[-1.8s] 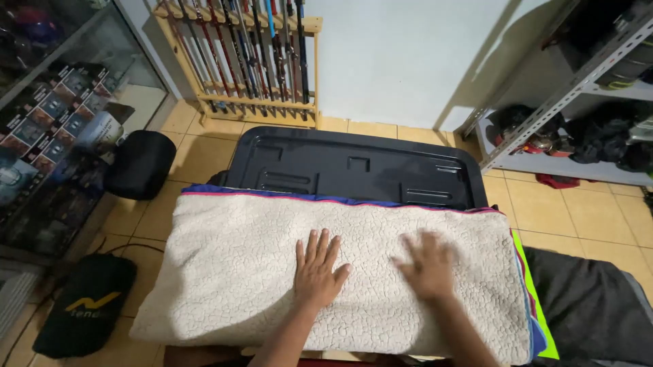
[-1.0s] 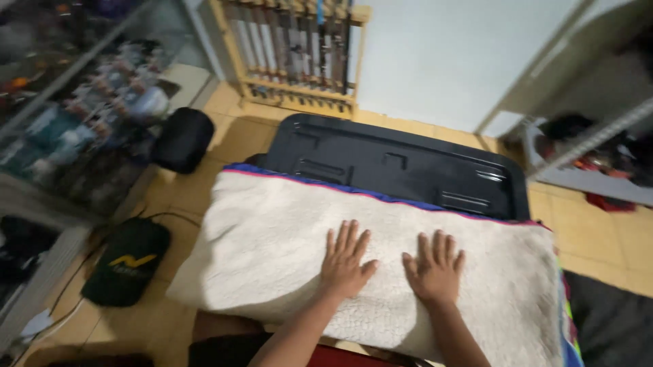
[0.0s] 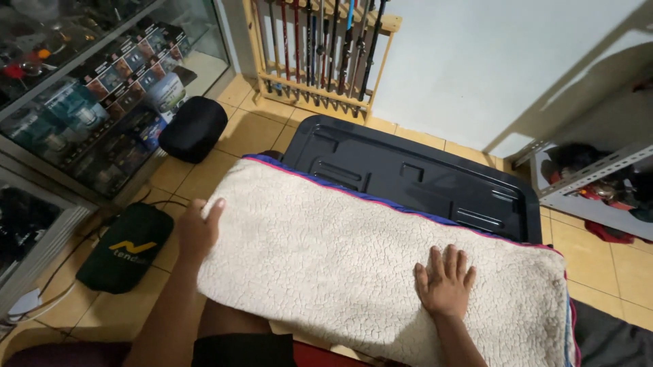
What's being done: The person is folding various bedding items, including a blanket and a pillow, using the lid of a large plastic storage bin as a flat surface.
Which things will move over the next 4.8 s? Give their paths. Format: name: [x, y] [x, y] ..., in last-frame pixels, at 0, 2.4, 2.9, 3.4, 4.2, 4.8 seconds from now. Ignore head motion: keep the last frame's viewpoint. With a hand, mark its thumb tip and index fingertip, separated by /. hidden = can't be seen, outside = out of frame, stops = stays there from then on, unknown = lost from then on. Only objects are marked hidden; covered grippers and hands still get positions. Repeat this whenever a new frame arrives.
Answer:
cream fleece blanket with blue and pink trim: [383, 270] [478, 309] [376, 272] [377, 271] [383, 261] [385, 276]
right hand: [418, 268]/[435, 248] [540, 361]/[554, 365] [410, 316]/[420, 306] [435, 311]/[445, 309] outside outside

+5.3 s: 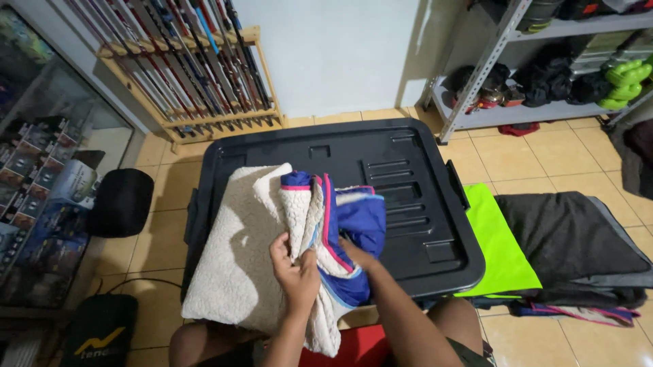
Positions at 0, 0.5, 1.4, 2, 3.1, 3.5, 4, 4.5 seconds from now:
left hand: [308, 254]/[289, 234] [340, 245]/[330, 214] [375, 312]/[374, 280] [373, 311]/[372, 303] [338, 320]/[344, 305] [366, 327]/[380, 314] [341, 284]/[317, 267] [344, 264]/[321, 244]
right hand: [330, 252]/[323, 236] [365, 254]/[355, 242] [384, 237]/[370, 246] [359, 212]/[368, 203] [351, 206]/[359, 211] [372, 204]/[374, 206] [311, 233]/[313, 215] [334, 213]/[350, 191]

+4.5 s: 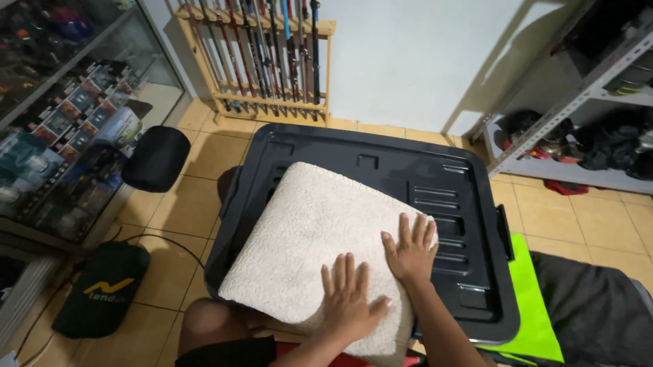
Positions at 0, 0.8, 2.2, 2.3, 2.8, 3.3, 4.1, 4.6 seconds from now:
cream fleece blanket with blue and pink trim: [332, 255] [337, 252] [348, 263] [351, 265] [348, 263] [346, 254] stops
left hand: [390, 295]/[364, 264] [282, 195]/[270, 192] [254, 329]/[255, 285] [252, 325]/[256, 286] [247, 332]/[252, 290] [355, 281]/[344, 251] [354, 230]/[342, 203] [353, 235]/[343, 208]
right hand: [385, 235]/[404, 216] [383, 234]/[403, 215] [428, 332]/[439, 326] [434, 330]/[445, 324] [449, 332]/[458, 330] [360, 286]/[377, 259] [371, 284]/[390, 258] [362, 219]/[375, 202]

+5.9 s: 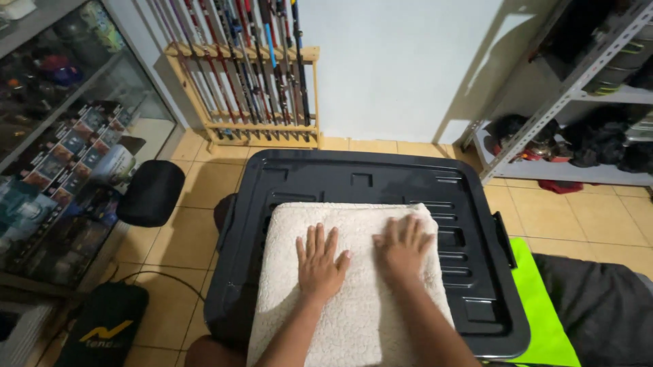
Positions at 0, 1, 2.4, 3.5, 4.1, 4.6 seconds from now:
cream fleece blanket with blue and pink trim: [349, 283] [348, 283] [334, 287] [331, 282] [343, 285] [347, 281]
left hand: [350, 251]/[334, 229] [345, 254]/[329, 227] [281, 331]/[259, 315] [298, 350]/[284, 331] [311, 349]/[312, 329] [319, 349]/[317, 334]
right hand: [375, 236]/[390, 220] [400, 282]/[417, 259] [399, 343]/[401, 331] [419, 307]/[415, 296] [457, 309]/[428, 297] [452, 309]/[431, 303]

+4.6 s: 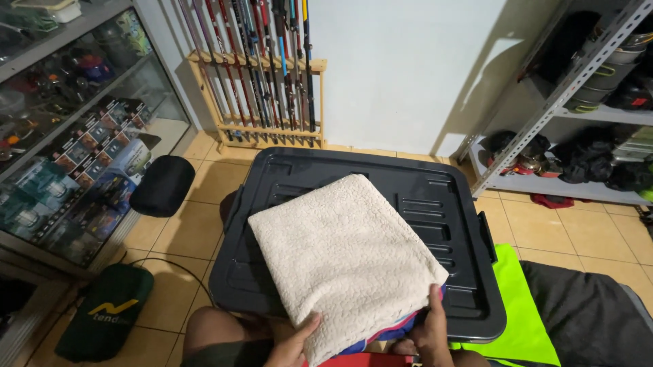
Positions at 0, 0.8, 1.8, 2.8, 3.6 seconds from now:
cream fleece blanket with blue and pink trim: [344, 263] [351, 268] [357, 273] outside outside
left hand: [316, 320]/[315, 310] [338, 334]/[334, 323] [343, 349]/[339, 324] [398, 313]/[391, 296] [412, 309]/[401, 288]
right hand: [436, 289]/[419, 286] [407, 316]/[387, 313] [411, 315]/[409, 313] outside outside

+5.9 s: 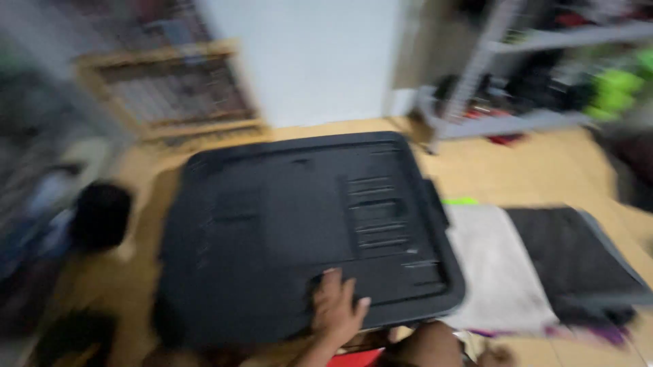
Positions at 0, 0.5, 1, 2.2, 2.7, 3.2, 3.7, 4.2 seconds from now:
maroon stuffed bedding sack: hidden outside outside [86, 226] [18, 279] [47, 353] outside outside
left hand: [365, 301]/[350, 280] [377, 307]/[375, 275] [410, 323]/[411, 305] [169, 266]/[154, 260] [71, 343]/[76, 336] [148, 352]/[132, 361] outside outside

